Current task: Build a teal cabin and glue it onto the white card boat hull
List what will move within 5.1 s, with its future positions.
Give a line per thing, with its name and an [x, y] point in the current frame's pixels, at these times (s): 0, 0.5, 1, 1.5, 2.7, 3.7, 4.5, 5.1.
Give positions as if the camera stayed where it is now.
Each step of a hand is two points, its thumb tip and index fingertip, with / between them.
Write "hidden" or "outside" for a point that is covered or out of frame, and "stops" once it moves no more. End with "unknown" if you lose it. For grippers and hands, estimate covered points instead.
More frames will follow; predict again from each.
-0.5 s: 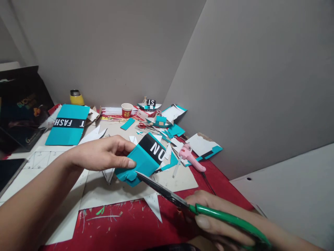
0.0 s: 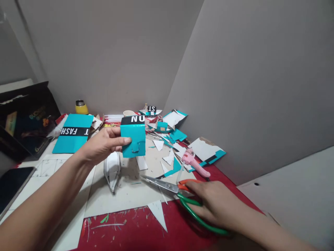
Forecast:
teal folded card with black ON stripe: [133, 136] [142, 136] [143, 136] [140, 139] [151, 144] [142, 135] [160, 149] [148, 133]
large green and orange scissors: [176, 190] [208, 176] [208, 176] [208, 176] [208, 176] [208, 176] [208, 176] [173, 179]
left hand: [134, 141]/[134, 141] [145, 145]/[144, 138] [152, 151]/[150, 142] [148, 157]/[145, 154] [159, 162]/[157, 156] [144, 141]/[144, 144] [159, 163]/[160, 159] [148, 146]/[145, 141]
right hand: [185, 199]/[185, 196] [167, 162]/[160, 159] [152, 153]/[155, 155] [156, 160]/[162, 168] [161, 165]/[165, 170] [173, 194]/[175, 201] [169, 156]/[164, 161] [183, 186]/[176, 179]

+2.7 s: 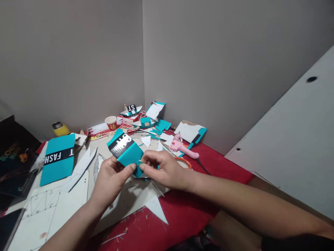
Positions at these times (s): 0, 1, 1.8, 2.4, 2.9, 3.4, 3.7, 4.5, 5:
teal folded card with black ON stripe: [127, 151] [116, 145] [136, 153] [122, 140] [114, 136] [120, 135] [120, 136] [124, 141] [127, 145]
large green and orange scissors: [177, 166] [177, 166] [177, 166] [164, 174] [180, 172] [165, 174] [166, 175] [170, 181] [174, 184]
left hand: [138, 165]/[137, 160] [119, 150]/[121, 152] [136, 167]/[138, 162] [124, 153]/[122, 149] [114, 149]/[116, 145] [116, 151]/[118, 148] [118, 152]/[119, 150] [119, 154]/[122, 152] [118, 158]/[121, 157]
right hand: [141, 167]/[146, 171] [160, 192]/[165, 197] [143, 157]/[143, 162] [175, 177]/[167, 172] [180, 187]/[182, 187] [165, 183]/[174, 195] [165, 181]/[176, 199] [168, 190]/[186, 199] [171, 196]/[194, 202]

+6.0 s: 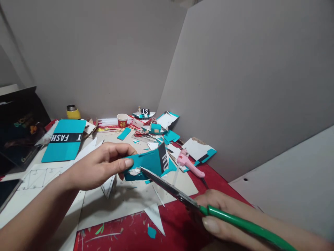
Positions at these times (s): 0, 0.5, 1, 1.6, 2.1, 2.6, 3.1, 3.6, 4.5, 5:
teal folded card with black ON stripe: [148, 162] [147, 163] [149, 161] [148, 175] [145, 180] [143, 176] [144, 180] [143, 185] [138, 187] [131, 135]
large green and orange scissors: [198, 207] [198, 207] [198, 207] [201, 215] [200, 213] [198, 207] [196, 207] [196, 209] [181, 188] [177, 181]
left hand: [137, 162]/[138, 171] [138, 162]/[139, 171] [139, 161]/[141, 169] [139, 171]/[140, 182] [137, 176]/[136, 187] [138, 171]/[137, 182] [140, 172]/[136, 185] [139, 178]/[133, 190] [139, 177]/[138, 189] [126, 138]/[126, 142]
right hand: [205, 222]/[224, 233] [212, 223]/[205, 236] [205, 217]/[225, 242] [208, 231]/[230, 236] [211, 231]/[222, 237] [209, 223]/[215, 240] [201, 216]/[231, 228] [208, 226]/[221, 238] unknown

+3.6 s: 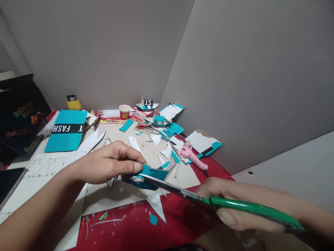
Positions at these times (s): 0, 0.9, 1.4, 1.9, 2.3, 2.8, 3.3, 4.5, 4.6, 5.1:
teal folded card with black ON stripe: [149, 176] [144, 178] [136, 125] [141, 122] [145, 123] [144, 134] [148, 132] [156, 135] [155, 137] [153, 136]
large green and orange scissors: [202, 200] [185, 179] [179, 172] [169, 167] stops
left hand: [145, 169]/[139, 181] [144, 168]/[143, 179] [131, 128]/[130, 133] [142, 139]/[140, 135] [151, 145]/[148, 143] [148, 147]/[143, 144] [151, 149]/[149, 144] [145, 144]/[143, 135] [149, 148]/[148, 139] [141, 145]/[141, 136]

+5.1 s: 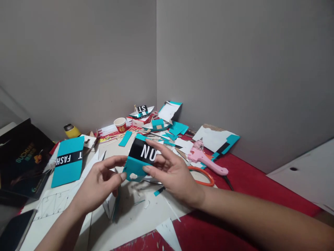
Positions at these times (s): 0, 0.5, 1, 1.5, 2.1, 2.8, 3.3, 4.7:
teal folded card with black ON stripe: [141, 158] [137, 169] [137, 171] [141, 155] [114, 170] [113, 178] [112, 180] [116, 185]
white card boat hull: [111, 203] [111, 203] [111, 203] [111, 203] [111, 203] [102, 204] stops
left hand: [128, 172]/[130, 158] [128, 172]/[128, 176] [127, 174]/[127, 174] [110, 156]/[110, 147] [95, 177]/[95, 173] [106, 197]/[108, 190] [107, 196]/[108, 193] [104, 197]/[102, 173]
right hand: [145, 168]/[145, 141] [143, 185]/[141, 149] [144, 183]/[135, 157] [150, 156]/[150, 143] [119, 168]/[124, 163] [112, 179]/[116, 177] [112, 182]/[114, 180] [115, 188]/[121, 187]

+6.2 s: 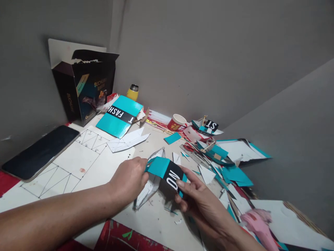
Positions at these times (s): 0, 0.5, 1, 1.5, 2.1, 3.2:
teal folded card with black ON stripe: [166, 172] [168, 173] [166, 176] [165, 168] [158, 166] [157, 166]
left hand: [145, 173]/[150, 170] [145, 173]/[146, 175] [144, 174]/[146, 176] [143, 172]/[143, 176] [143, 171]/[143, 175] [142, 170]/[141, 175]
right hand: [176, 180]/[173, 167] [175, 180]/[173, 166] [175, 183]/[173, 166] [174, 185]/[170, 159] [161, 183]/[164, 163] [161, 184]/[164, 162]

